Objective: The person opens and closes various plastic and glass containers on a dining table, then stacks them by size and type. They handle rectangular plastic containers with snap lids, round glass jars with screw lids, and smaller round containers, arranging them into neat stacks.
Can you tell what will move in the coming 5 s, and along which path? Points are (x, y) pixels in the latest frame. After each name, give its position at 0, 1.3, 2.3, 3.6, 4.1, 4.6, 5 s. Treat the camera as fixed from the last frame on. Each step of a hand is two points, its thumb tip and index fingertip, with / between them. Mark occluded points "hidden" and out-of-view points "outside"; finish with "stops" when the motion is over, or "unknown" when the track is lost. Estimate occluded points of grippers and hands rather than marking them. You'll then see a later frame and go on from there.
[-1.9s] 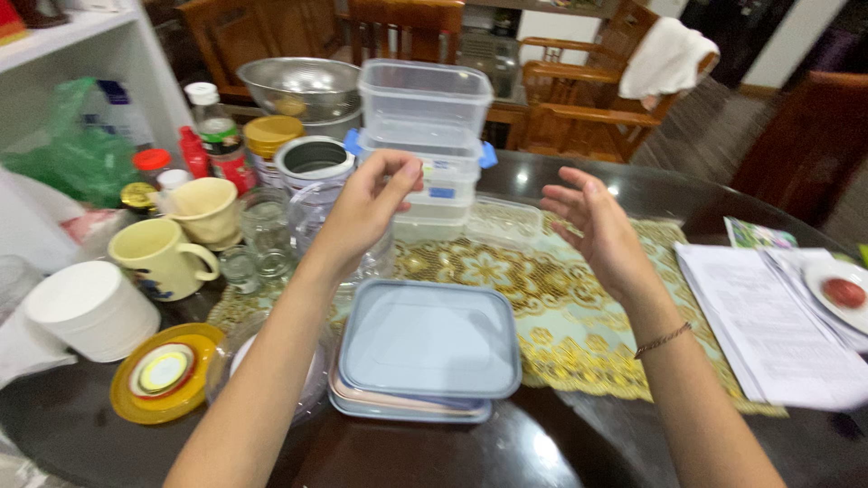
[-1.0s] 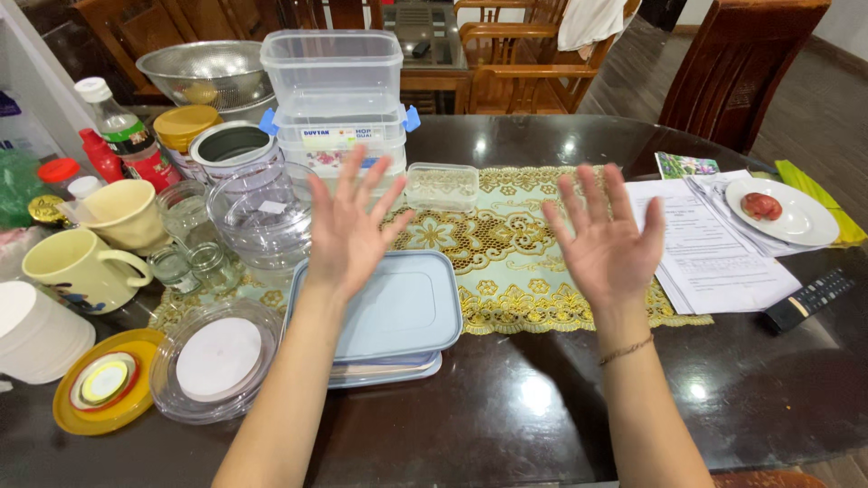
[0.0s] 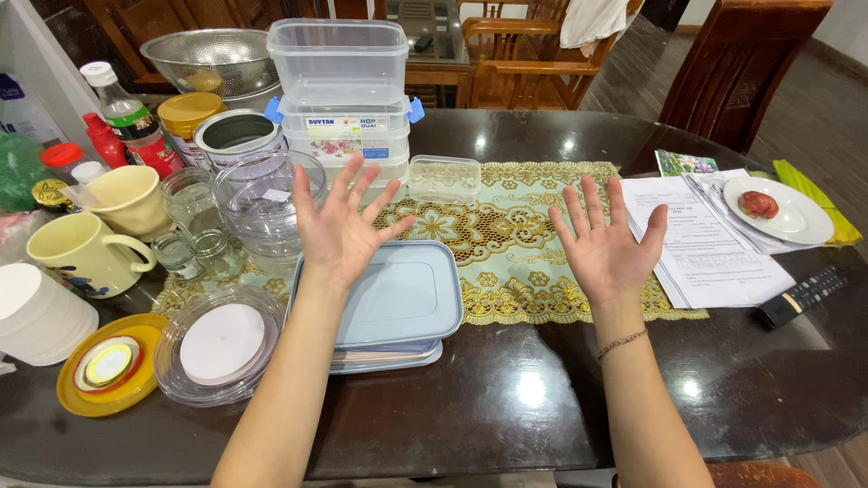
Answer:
large clear rectangular container: (339, 61) (336, 49) (464, 67) (549, 307) (570, 324) stops
large gray-blue lid: (387, 293) (387, 293) (387, 293) (379, 297) (420, 230) (587, 257) (574, 285)
left hand: (299, 181)/(357, 168) (297, 12)/(259, 17) (426, 57)/(421, 61) (421, 360)/(417, 325) (419, 236)/(405, 232) (606, 175)/(593, 172) (596, 228)/(585, 224)
right hand: (649, 212)/(615, 205) (406, 26)/(429, 48) (564, 58)/(542, 73) (648, 304)/(624, 294) (669, 280)/(666, 263) (667, 246)/(652, 233) (638, 265)/(642, 260)

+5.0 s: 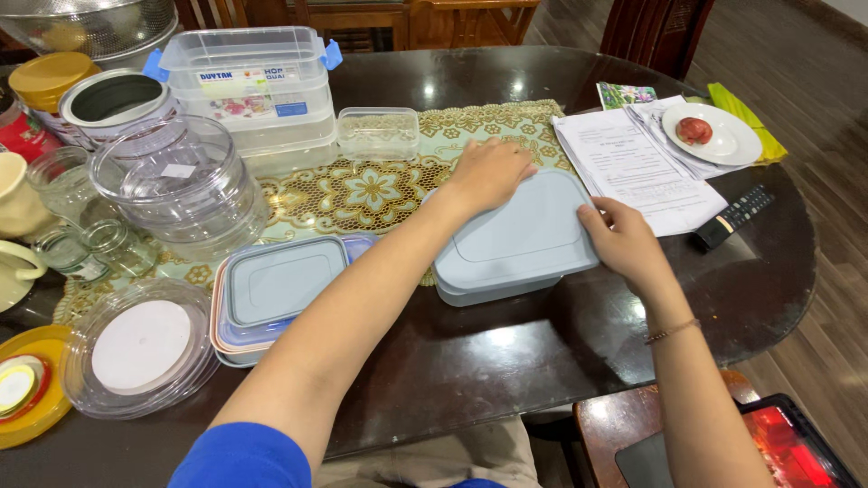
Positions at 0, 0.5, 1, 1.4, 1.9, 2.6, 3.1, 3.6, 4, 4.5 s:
large clear rectangular container: (509, 289) (493, 293) (475, 304) (475, 306) (475, 305) (478, 305) (471, 288) (497, 281) (536, 279) (536, 277)
large gray-blue lid: (521, 233) (517, 233) (509, 237) (507, 239) (505, 235) (498, 233) (499, 218) (517, 213) (551, 215) (555, 230)
left hand: (536, 171)/(525, 168) (530, 222)/(483, 179) (523, 224)/(481, 183) (518, 216)/(478, 178) (494, 208)/(447, 190) (472, 228)/(424, 206) (448, 191)/(406, 182) (477, 200)/(420, 191) (529, 221)/(456, 189) (499, 206)/(476, 213)
right hand: (580, 206)/(584, 200) (568, 197)/(584, 208) (547, 185)/(574, 206) (552, 178)/(572, 205) (500, 169)/(513, 179) (487, 170)/(503, 188) (493, 161)/(530, 188) (533, 164)/(560, 193) (569, 177)/(585, 190) (535, 187)/(541, 191)

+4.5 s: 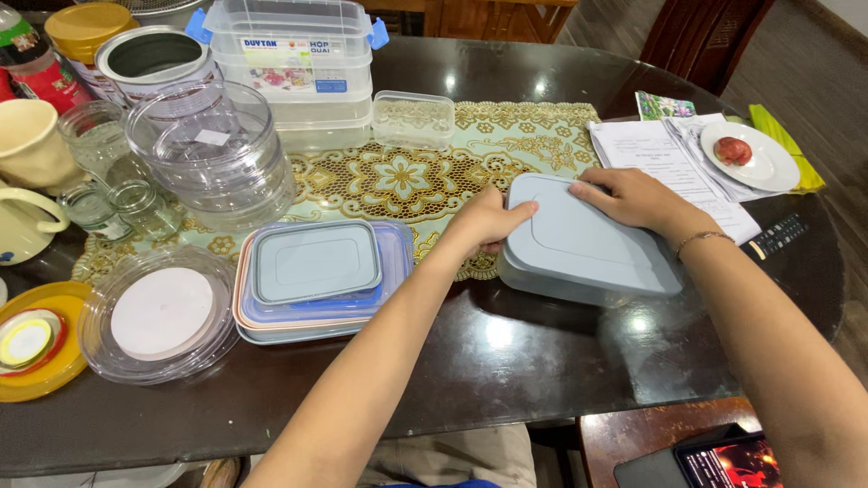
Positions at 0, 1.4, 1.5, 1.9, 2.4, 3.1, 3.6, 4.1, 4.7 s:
large clear rectangular container: (576, 282) (562, 162) (561, 159) (557, 140) (573, 126) (562, 114) stops
large gray-blue lid: (591, 236) (582, 107) (577, 103) (562, 84) (579, 70) (571, 68) stops
left hand: (537, 206)/(510, 211) (552, 109)/(518, 121) (548, 106)/(520, 122) (554, 109)/(538, 119) (568, 96)/(560, 107) (565, 112)/(546, 126) (490, 129)/(478, 128) (249, 229)/(248, 205) (148, 295)/(128, 253)
right hand: (576, 189)/(579, 195) (629, 100)/(627, 99) (623, 94)/(625, 95) (599, 82)/(609, 82) (608, 87)/(605, 93) (613, 78)/(611, 85) (584, 81)/(582, 68) (432, 172)/(420, 161) (341, 278)/(337, 215)

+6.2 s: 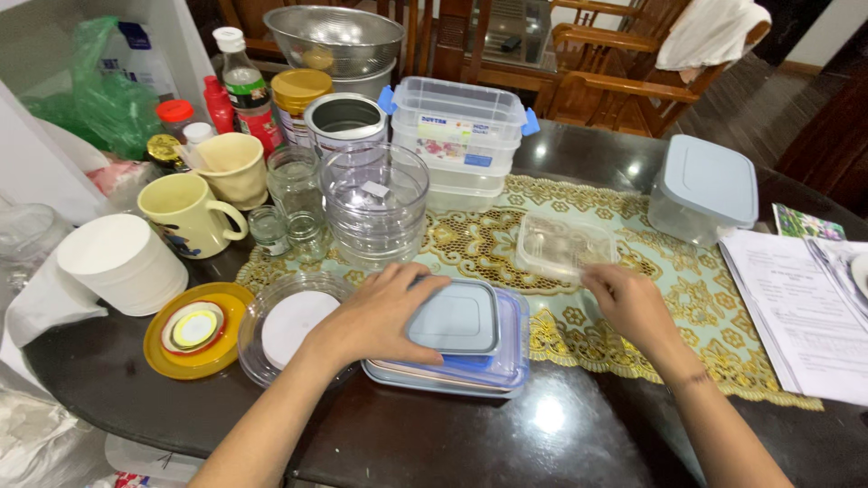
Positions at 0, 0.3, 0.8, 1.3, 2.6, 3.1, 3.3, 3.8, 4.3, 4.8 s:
small clear rectangular container: (566, 249) (586, 307) (595, 329) (595, 329) (612, 325) (609, 328) (608, 326) (609, 324) (602, 320) (601, 320)
small gray-blue lid: (446, 316) (455, 311) (563, 302) (614, 265) (609, 297) stops
left hand: (432, 365)/(444, 279) (448, 358)/(455, 268) (558, 344)/(563, 262) (595, 245)/(579, 232) (628, 272)/(593, 250) (618, 276)/(589, 256) stops
right hand: (586, 281)/(586, 273) (607, 348)/(604, 338) (612, 347)/(623, 295) (663, 287)/(661, 265) (633, 250)/(629, 266) (630, 265)/(630, 280) (631, 263)/(631, 281) (636, 259)/(634, 278) (638, 266)/(644, 282) (630, 270)/(638, 269)

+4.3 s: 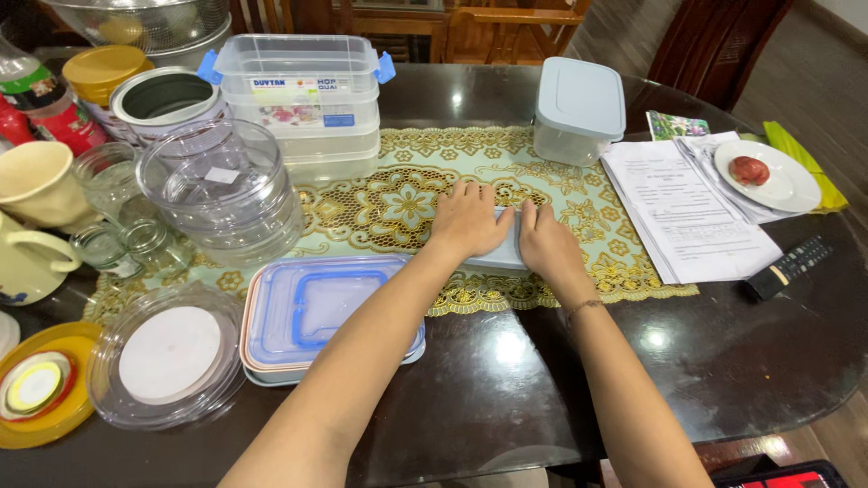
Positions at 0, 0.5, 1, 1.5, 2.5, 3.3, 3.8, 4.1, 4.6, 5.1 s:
large clear rectangular container: (572, 140) (572, 140) (572, 140) (572, 140) (572, 140) (553, 134) (564, 137) (565, 135) (563, 142) (563, 142)
small clear rectangular container: (494, 268) (493, 269) (510, 253) (653, 202) (644, 185) (650, 196) stops
small gray-blue lid: (499, 241) (499, 243) (522, 229) (674, 176) (665, 165) (664, 172) stops
left hand: (511, 212)/(487, 195) (509, 214)/(484, 199) (516, 193)/(507, 183) (505, 225)/(497, 195) (493, 239)/(486, 214) (495, 228)/(488, 203) (489, 227)/(483, 203) (470, 228)/(463, 202) (324, 247)/(318, 220) (189, 256)/(148, 211)
right hand: (524, 204)/(537, 219) (516, 211)/(528, 207) (531, 267)/(538, 204) (661, 201)/(706, 186) (642, 194)/(694, 176) (547, 122)/(589, 109) (587, 144)/(583, 111) (586, 144)/(589, 100) (485, 182)/(484, 157) (367, 203)/(369, 171)

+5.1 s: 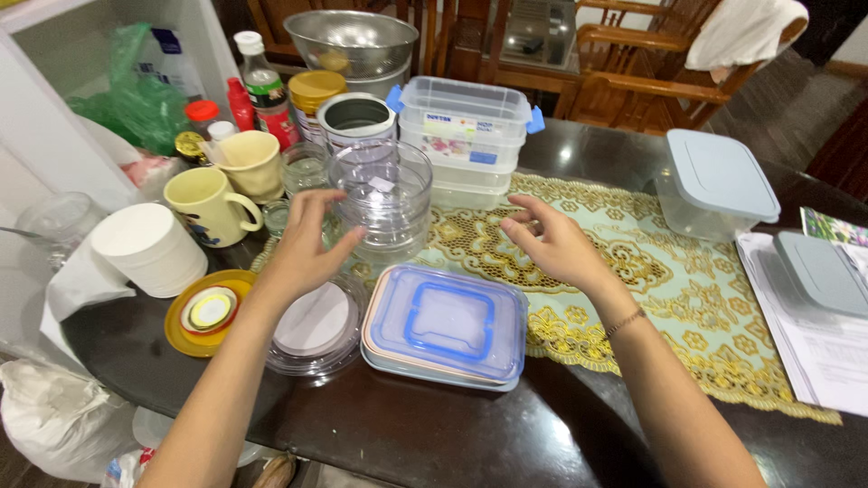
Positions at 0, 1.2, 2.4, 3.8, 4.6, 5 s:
translucent blue lid with handle: (449, 320) (445, 320) (483, 292) (447, 323) stops
left hand: (362, 236)/(343, 196) (329, 364)/(326, 262) (356, 363)/(350, 269) (325, 368)/(325, 266) (320, 363)/(316, 248) (323, 361)/(320, 258)
right hand: (507, 226)/(511, 200) (441, 296)/(448, 261) (483, 278)/(478, 266) (460, 314)/(471, 280) (413, 181)/(416, 188) (431, 166)/(437, 182)

